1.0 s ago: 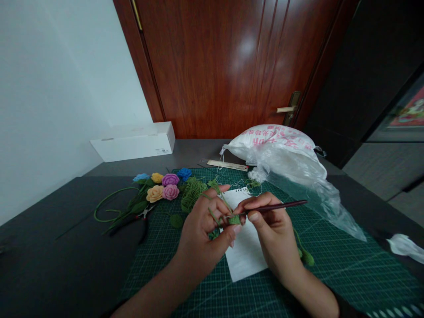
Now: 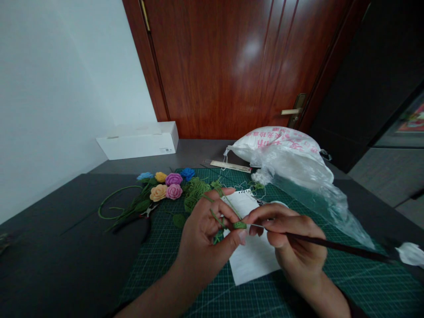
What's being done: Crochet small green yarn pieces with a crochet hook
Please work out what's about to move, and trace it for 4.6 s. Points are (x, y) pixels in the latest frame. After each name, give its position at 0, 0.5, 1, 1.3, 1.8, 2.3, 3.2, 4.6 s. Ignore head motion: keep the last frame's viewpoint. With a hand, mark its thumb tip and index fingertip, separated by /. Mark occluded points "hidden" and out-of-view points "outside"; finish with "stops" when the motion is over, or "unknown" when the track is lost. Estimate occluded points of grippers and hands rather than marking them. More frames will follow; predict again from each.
dark-handled crochet hook: (315, 241) (304, 254) (268, 212) (274, 211) (287, 216) (310, 250) (266, 289) (275, 223)
left hand: (249, 231)/(234, 196) (247, 228)/(232, 193) (242, 229)/(235, 199) (235, 228)/(241, 219) (233, 227)/(240, 223) (231, 224)/(241, 221) (242, 222)/(224, 184) (243, 224)/(226, 181)
right hand: (271, 242)/(270, 230) (255, 244)/(260, 236) (268, 207)/(259, 220) (274, 210)/(265, 219) (274, 214)/(270, 222) (263, 240)/(263, 234) (244, 231)/(236, 242) (249, 218)/(255, 225)

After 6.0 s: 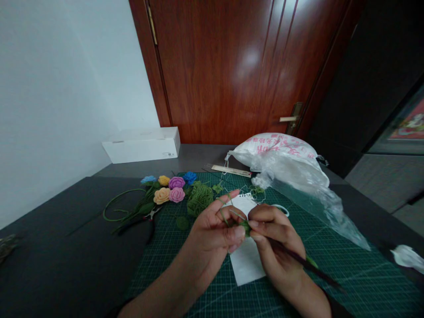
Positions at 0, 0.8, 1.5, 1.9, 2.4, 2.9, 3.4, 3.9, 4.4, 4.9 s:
dark-handled crochet hook: (293, 255) (265, 210) (280, 204) (290, 208) (319, 250) (311, 268) (304, 266) (270, 214) (273, 212) (301, 222)
small green crocheted piece: (245, 229) (243, 235) (241, 221) (243, 223) (242, 224) stops
left hand: (249, 229)/(239, 192) (245, 236)/(240, 188) (249, 226)/(238, 195) (251, 228)/(240, 205) (252, 227)/(239, 200) (251, 228)/(237, 195) (250, 226)/(236, 194) (245, 224)/(239, 215) (232, 226)/(242, 222) (234, 223)/(248, 209)
right hand: (251, 232)/(249, 235) (265, 204)/(261, 214) (271, 208)/(264, 208) (278, 212)/(273, 213) (272, 241)/(267, 234) (261, 243)/(254, 244) (257, 245)/(258, 239) (264, 213)/(258, 218) (273, 208)/(267, 216) (276, 223)/(270, 225)

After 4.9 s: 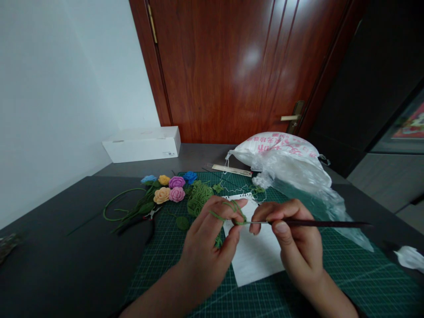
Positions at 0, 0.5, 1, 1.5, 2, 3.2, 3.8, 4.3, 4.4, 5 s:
dark-handled crochet hook: (303, 223) (312, 258) (292, 253) (295, 248) (285, 209) (291, 216) (270, 208) (275, 207) (277, 207) (278, 210)
small green crocheted piece: (240, 223) (240, 222) (241, 222) (240, 219) (240, 223) (243, 228) (243, 227) (242, 229) (243, 230) (240, 232)
left hand: (235, 223)/(249, 209) (236, 222)/(253, 207) (244, 226)/(240, 202) (245, 223)/(222, 175) (246, 227)/(238, 194) (248, 232)/(244, 192) (245, 235)/(246, 201) (245, 233)/(248, 201) (246, 234)/(248, 202) (240, 235)/(248, 204)
right hand: (278, 223)/(272, 226) (261, 240)/(261, 236) (255, 236)/(264, 246) (256, 227)/(257, 231) (273, 205)/(268, 217) (278, 216)/(273, 218) (266, 203)/(264, 213) (271, 202)/(265, 214) (272, 204)/(265, 214) (276, 206)/(270, 215)

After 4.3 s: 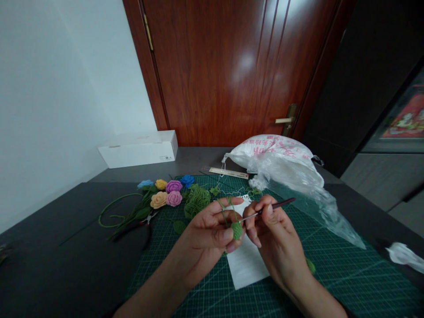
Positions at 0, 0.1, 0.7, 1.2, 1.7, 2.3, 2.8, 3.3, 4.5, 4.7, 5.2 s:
dark-handled crochet hook: (268, 208) (270, 209) (270, 211) (262, 212) (260, 211) (257, 214) (272, 216) (277, 210) (290, 214) (300, 226) (297, 272)
left hand: (239, 235)/(242, 203) (240, 235)/(242, 204) (234, 236)/(242, 206) (238, 231)/(236, 195) (236, 236)/(227, 182) (237, 236)/(228, 188) (241, 236)/(233, 192) (240, 231)/(231, 194) (243, 232)/(236, 207) (244, 232)/(235, 201) (244, 232)/(234, 205)
right hand: (264, 204)/(259, 216) (265, 205)/(259, 215) (268, 207)/(263, 217) (255, 204)/(256, 222) (251, 204)/(253, 223) (247, 210)/(249, 228) (252, 219)/(253, 219) (265, 213)/(263, 213) (272, 221)/(270, 221) (271, 228)/(268, 228) (255, 237)/(250, 240)

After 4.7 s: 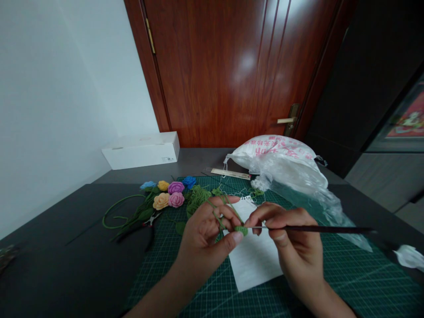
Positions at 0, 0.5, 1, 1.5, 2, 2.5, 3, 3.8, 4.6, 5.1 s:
dark-handled crochet hook: (305, 229) (302, 275) (306, 262) (267, 218) (283, 220) (292, 223) (309, 260) (284, 282) (294, 227) (267, 212)
left hand: (247, 234)/(238, 202) (247, 234)/(237, 207) (246, 234)/(236, 203) (237, 233)/(236, 225) (233, 233)/(242, 226) (231, 230)/(240, 227) (230, 227)/(242, 221) (244, 231)/(231, 198) (241, 227)/(234, 214) (244, 234)/(236, 194)
right hand: (274, 230)/(271, 230) (258, 239)/(253, 242) (259, 244)/(264, 242) (269, 218)/(262, 226) (272, 220)/(269, 226) (274, 225)/(270, 231) (260, 244)/(259, 243) (248, 239)/(249, 250) (269, 220)/(264, 225) (265, 207)/(264, 225)

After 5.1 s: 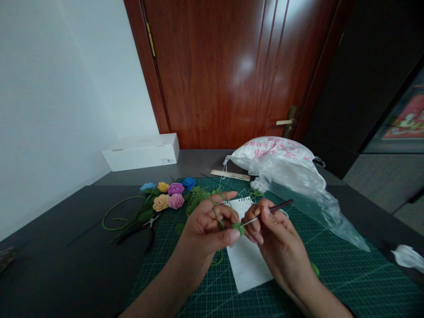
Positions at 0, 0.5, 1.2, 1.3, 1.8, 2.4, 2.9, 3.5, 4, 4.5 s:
dark-handled crochet hook: (266, 213) (270, 286) (275, 214) (270, 212) (268, 211) (275, 210) (290, 215) (301, 276) (270, 289) (266, 230)
small green crocheted piece: (238, 229) (238, 224) (237, 233) (237, 232) (239, 229) (240, 229) (238, 227) (234, 227) (240, 226) (229, 213)
left hand: (244, 234)/(235, 195) (243, 228)/(228, 194) (241, 237)/(239, 202) (241, 238)/(238, 204) (246, 233)/(228, 186) (245, 233)/(236, 198) (246, 233)/(239, 209) (241, 233)/(239, 210) (244, 228)/(232, 197) (231, 212)/(217, 180)
right hand: (264, 208)/(263, 226) (245, 230)/(243, 241) (272, 208)/(268, 220) (271, 206)/(268, 221) (262, 212)/(256, 217) (267, 212)/(258, 214) (270, 218)/(264, 218) (252, 247)/(249, 246) (244, 235)/(243, 243) (238, 219)/(236, 217)

